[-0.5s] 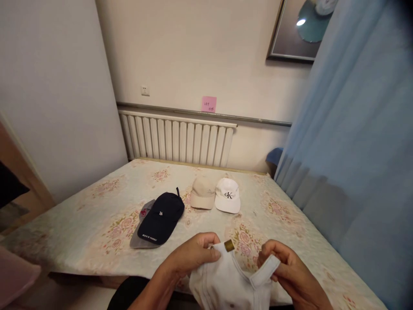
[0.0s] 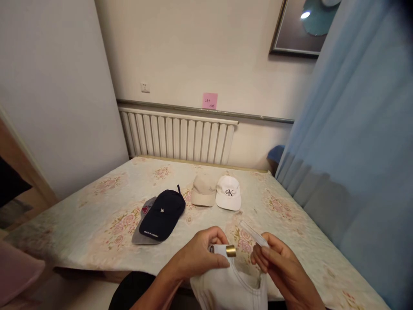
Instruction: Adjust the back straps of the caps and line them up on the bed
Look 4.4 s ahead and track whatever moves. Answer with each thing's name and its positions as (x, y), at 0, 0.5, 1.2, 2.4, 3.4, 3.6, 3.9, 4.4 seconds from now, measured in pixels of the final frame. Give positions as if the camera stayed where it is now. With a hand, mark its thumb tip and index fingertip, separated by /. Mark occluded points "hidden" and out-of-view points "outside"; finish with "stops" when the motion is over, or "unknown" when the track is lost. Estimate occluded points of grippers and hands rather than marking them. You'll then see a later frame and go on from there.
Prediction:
white cap with brass buckle: (230, 284) (234, 291) (232, 298) (222, 282) (214, 277) (214, 277) (213, 279) (213, 282)
left hand: (228, 266)/(227, 249) (234, 265)/(237, 257) (231, 263)/(233, 257) (218, 239)/(220, 237) (213, 237)/(215, 236) (214, 238)/(214, 236) (214, 238)/(215, 238) (219, 243)/(219, 241)
right hand: (262, 246)/(260, 253) (237, 252)/(242, 254) (240, 246)/(240, 249) (239, 236)/(235, 239) (227, 242)/(228, 261) (226, 241)/(227, 262) (226, 241)/(227, 263) (224, 242)/(224, 259)

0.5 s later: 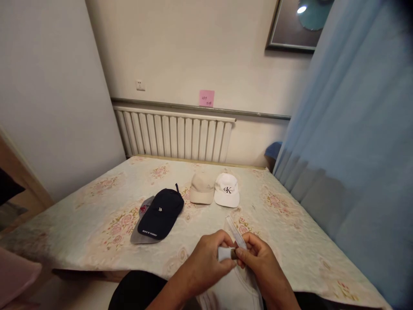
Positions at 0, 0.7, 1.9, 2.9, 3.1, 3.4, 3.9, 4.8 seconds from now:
white cap with brass buckle: (231, 287) (230, 293) (218, 278) (211, 274) (211, 274) (210, 276) (211, 279) (212, 279)
left hand: (231, 261)/(234, 253) (229, 259)/(231, 253) (215, 236)/(217, 235) (210, 234)/(212, 233) (211, 235)/(211, 234) (211, 235)/(213, 235) (216, 240)/(216, 239) (219, 240)/(219, 239)
right hand: (234, 248)/(239, 250) (236, 242)/(237, 245) (236, 233)/(232, 236) (224, 239)/(224, 258) (223, 238)/(224, 258) (223, 238)/(224, 259) (221, 239)/(221, 256) (224, 239)/(228, 262)

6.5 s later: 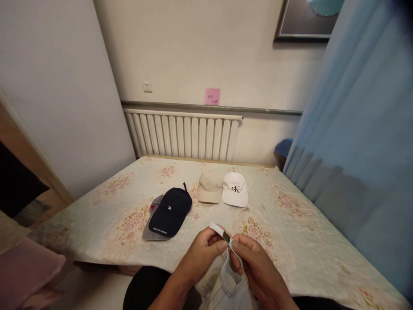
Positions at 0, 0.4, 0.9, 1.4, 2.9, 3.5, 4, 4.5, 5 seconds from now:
white cap with brass buckle: (226, 282) (226, 281) (223, 284) (230, 287) (234, 295) (234, 297) stops
left hand: (229, 243)/(228, 238) (221, 230)/(221, 238) (216, 232)/(212, 237) (218, 241)/(211, 246) (233, 253)/(225, 256) (228, 257)/(223, 262) (229, 259)/(222, 261) (228, 256)/(220, 261) (228, 257)/(219, 261)
right hand: (231, 240)/(236, 260) (231, 243)/(236, 261) (250, 277)/(245, 282) (259, 261)/(256, 270) (242, 266)/(241, 265) (242, 267)/(241, 264) (244, 269)/(243, 263) (244, 270)/(242, 266) (243, 272)/(243, 266)

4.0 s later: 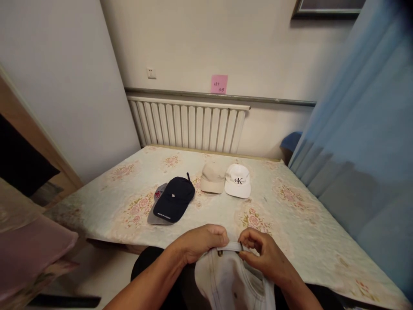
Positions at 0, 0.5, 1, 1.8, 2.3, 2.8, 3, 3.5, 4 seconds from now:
left hand: (229, 244)/(223, 245) (229, 241)/(221, 245) (229, 242)/(219, 245) (226, 241)/(219, 244) (230, 242)/(222, 244) (230, 242)/(224, 245) (231, 245)/(225, 247) (233, 244)/(226, 246) (226, 260)/(230, 247)
right hand: (244, 253)/(243, 249) (243, 255)/(242, 251) (243, 256)/(243, 252) (241, 256)/(239, 243) (240, 246)/(239, 247) (237, 249)/(238, 245) (239, 251)/(238, 246) (234, 248)/(234, 246) (238, 249)/(241, 248)

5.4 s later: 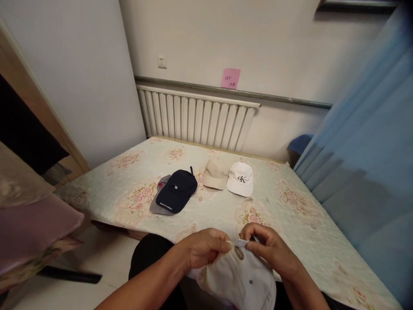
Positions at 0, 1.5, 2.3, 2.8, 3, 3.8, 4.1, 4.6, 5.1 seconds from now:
white cap with brass buckle: (237, 276) (231, 270) (225, 268) (222, 262) (222, 263) (221, 261) (222, 263) (223, 265) (223, 267)
left hand: (233, 248)/(229, 249) (230, 243)/(231, 240) (230, 243)/(234, 241) (230, 242)/(231, 238) (229, 242)/(229, 237) (227, 243)/(233, 237) (226, 247)/(229, 238) (227, 251)/(228, 242) (227, 249)/(223, 242)
right hand: (244, 244)/(248, 246) (238, 236)/(239, 246) (234, 235)/(237, 247) (233, 234)/(235, 249) (232, 235)/(233, 247) (234, 233)/(238, 239) (232, 237)/(235, 247) (231, 240)/(237, 247) (228, 243)/(237, 251)

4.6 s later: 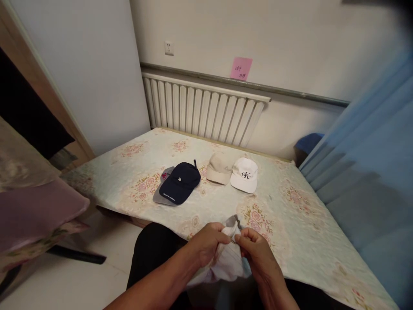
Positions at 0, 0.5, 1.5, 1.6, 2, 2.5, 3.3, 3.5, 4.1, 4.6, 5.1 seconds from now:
white cap with brass buckle: (226, 258) (226, 259) (227, 263) (227, 265) (231, 277) (232, 282) (236, 282) (237, 283) (239, 274) (242, 260) (247, 262)
left hand: (230, 245)/(232, 236) (231, 242)/(226, 235) (228, 250)/(228, 239) (227, 253)/(227, 240) (225, 260)/(226, 247) (224, 264)/(224, 253) (227, 251)/(228, 253) (234, 257)/(231, 257) (236, 241)/(230, 246) (228, 225)/(230, 230) (222, 246)/(231, 249)
right hand: (235, 234)/(240, 242) (232, 237)/(240, 245) (238, 237)/(230, 234) (236, 239)/(229, 239) (237, 250)/(231, 250) (239, 256)/(232, 254) (241, 250)/(237, 252) (243, 251)/(243, 255) (244, 246)/(246, 243) (253, 237)/(246, 241) (265, 224)/(262, 226)

